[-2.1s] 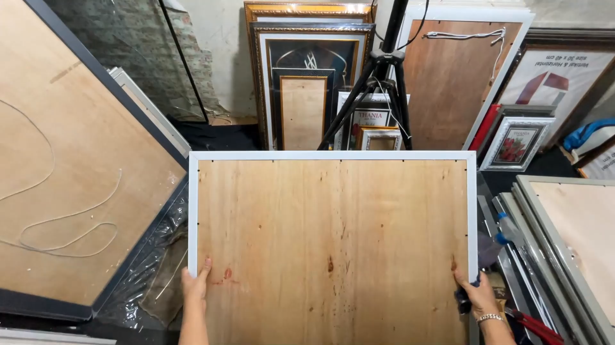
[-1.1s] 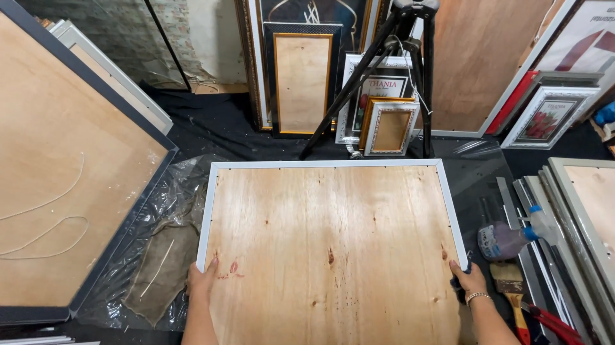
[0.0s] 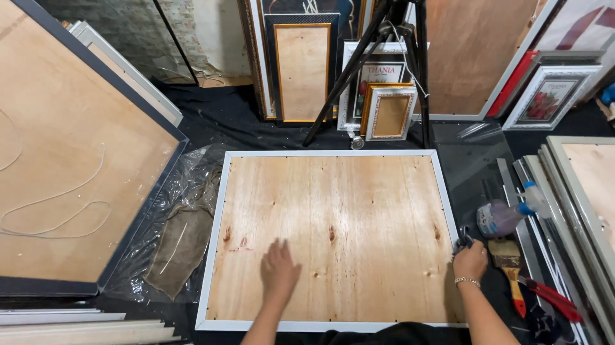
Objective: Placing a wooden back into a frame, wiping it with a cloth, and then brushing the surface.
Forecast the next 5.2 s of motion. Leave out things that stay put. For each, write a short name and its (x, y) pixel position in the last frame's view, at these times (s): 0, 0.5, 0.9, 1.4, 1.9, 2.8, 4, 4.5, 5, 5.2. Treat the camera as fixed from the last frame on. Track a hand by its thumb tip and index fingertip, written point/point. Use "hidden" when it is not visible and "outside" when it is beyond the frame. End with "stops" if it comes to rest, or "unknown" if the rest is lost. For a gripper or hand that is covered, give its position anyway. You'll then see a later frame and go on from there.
dark blue cloth with white stripes: (464, 244) (375, 280) (365, 291) (365, 291) (358, 269) (348, 262) (348, 262) (348, 262) (340, 256) (329, 265)
paintbrush with red-tipped wooden handle: (510, 271) (510, 271) (510, 271) (510, 271) (500, 257) (494, 265) (406, 327) (430, 307) (463, 272) (423, 286)
left hand: (298, 265)/(282, 241) (336, 326)/(334, 301) (333, 338)/(331, 315) (358, 314)/(354, 294) (368, 298)/(376, 276) (333, 331)/(336, 292) outside (351, 316)/(349, 312) (339, 289)/(345, 277) (319, 297)/(317, 282)
right hand: (467, 246)/(472, 241) (372, 286)/(376, 263) (386, 302)/(392, 290) (456, 275)/(458, 270) (481, 288)/(496, 269) (499, 270)/(509, 261) (412, 310)/(411, 306) (436, 294)/(435, 295) (460, 273)/(461, 275) (415, 288)/(416, 282)

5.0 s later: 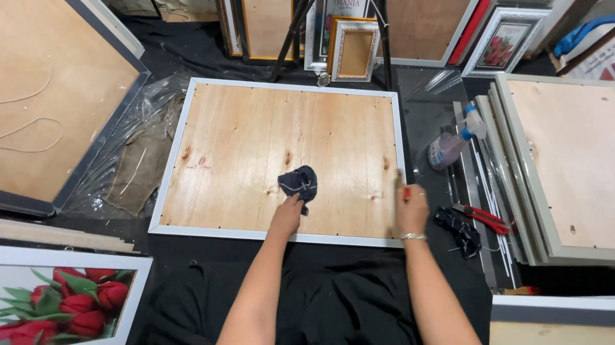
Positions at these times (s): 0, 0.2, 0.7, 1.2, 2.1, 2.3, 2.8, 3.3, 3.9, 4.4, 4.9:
dark blue cloth with white stripes: (300, 183) (288, 189) (269, 197) (258, 193) (315, 199) stops
paintbrush with red-tipped wooden handle: (403, 187) (368, 201) (326, 214) (277, 238) (262, 207) (218, 225) (192, 206) (182, 195) (151, 175) (166, 148) (148, 183)
left hand: (296, 211)/(303, 202) (278, 216)/(276, 203) (253, 215)/(252, 203) (258, 208)/(257, 194) (207, 213)/(205, 205) (205, 213)/(202, 205) (194, 215)/(190, 210) (165, 228)/(163, 227) (170, 229)/(172, 232) (173, 222)/(174, 225) (177, 210)/(171, 209)
right hand: (401, 189)/(403, 192) (363, 206)/(365, 201) (316, 225)/(317, 222) (281, 247)/(283, 246) (267, 207)/(272, 209) (229, 228)/(234, 225) (206, 204)/(212, 203) (192, 193)/(199, 196) (168, 178)/(173, 180) (185, 159)/(186, 153) (168, 183)/(171, 185)

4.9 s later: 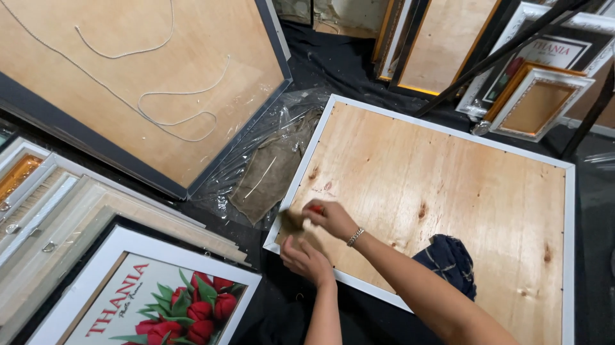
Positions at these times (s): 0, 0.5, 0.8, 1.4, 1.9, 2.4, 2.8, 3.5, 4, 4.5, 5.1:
paintbrush with red-tipped wooden handle: (298, 218) (307, 200) (295, 196) (321, 150) (324, 125) (319, 139) (349, 98) (381, 105) (412, 103) (403, 119) (448, 130)
left hand: (302, 242)/(294, 237) (294, 230)/(278, 219) (297, 228)/(278, 216) stops
right hand: (305, 215)/(304, 215) (313, 187)/(314, 188) (299, 182)/(299, 183) (326, 146)/(326, 148) (329, 120)/(329, 121) (325, 124)/(325, 125) (358, 88)/(359, 91) (385, 95)/(386, 97) (413, 95)/(417, 96) (412, 99)/(415, 101) (464, 123)/(465, 124)

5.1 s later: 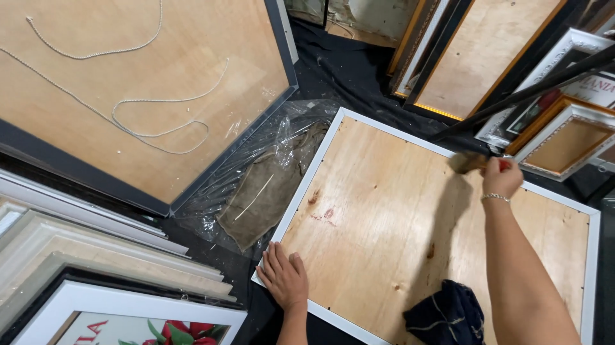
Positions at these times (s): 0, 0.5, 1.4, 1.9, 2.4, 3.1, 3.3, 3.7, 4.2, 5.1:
paintbrush with red-tipped wooden handle: (475, 164) (426, 184) (609, 222) (550, 191) (519, 185) (562, 202) (578, 207) outside (577, 202) outside
left hand: (295, 256)/(276, 244) (329, 261)/(311, 242) (430, 300)/(411, 251) (429, 302)/(409, 252) (431, 303)/(410, 252) (432, 303)/(410, 253) (430, 302)/(410, 252) (430, 301)/(409, 250) stops
right hand: (494, 158)/(495, 160) (440, 188)/(438, 183) (598, 225)/(601, 222) (551, 196)/(550, 191) (507, 201)/(511, 190) (582, 211)/(581, 208) (568, 214)/(568, 209) outside (580, 202)/(578, 200) outside

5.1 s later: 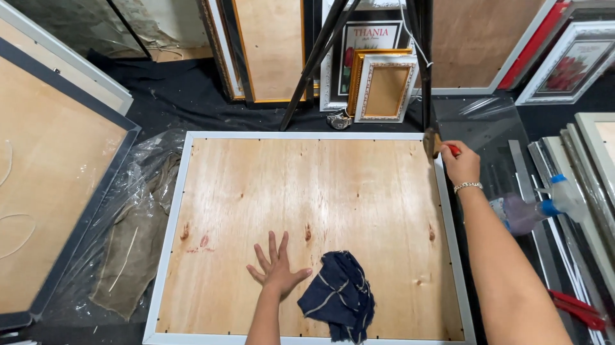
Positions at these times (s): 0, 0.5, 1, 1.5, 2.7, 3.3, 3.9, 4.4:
dark blue cloth with white stripes: (338, 294) (338, 294) (338, 294) (338, 294) (338, 294) (338, 294) (337, 269) (286, 308)
paintbrush with red-tipped wooden handle: (438, 147) (438, 151) (439, 181) (450, 238) (465, 305) outside (437, 311) (339, 314)
left hand: (310, 273)/(284, 236) (311, 273)/(284, 236) (312, 270)/(283, 233) (313, 267)/(299, 246) (297, 311)/(287, 289) (293, 333)/(283, 314) (351, 307)/(358, 280) (260, 327)/(251, 313)
right hand: (445, 148)/(444, 146) (442, 155)/(445, 150) (448, 193)/(448, 182) (460, 255)/(454, 241) (461, 316)/(462, 307) outside (438, 326)/(435, 313) (351, 320)/(346, 311)

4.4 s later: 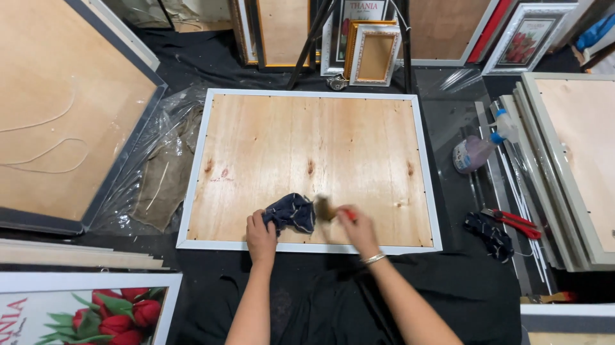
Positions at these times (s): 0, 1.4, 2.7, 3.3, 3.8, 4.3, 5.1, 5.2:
dark blue cloth with white stripes: (290, 213) (453, 203) stops
paintbrush with red-tipped wooden handle: (332, 211) (419, 164) (283, 158) (359, 103) (373, 92) (395, 135) (291, 185) (343, 173)
left hand: (270, 224)/(264, 213) (406, 213)/(403, 197) (289, 212)/(274, 199) stops
right hand: (341, 214)/(338, 210) (418, 173)/(419, 168) (295, 171)/(292, 163) (359, 114)/(353, 113) (370, 107)/(366, 99) (389, 151)/(389, 145) (297, 198)/(296, 192) (342, 191)/(344, 182)

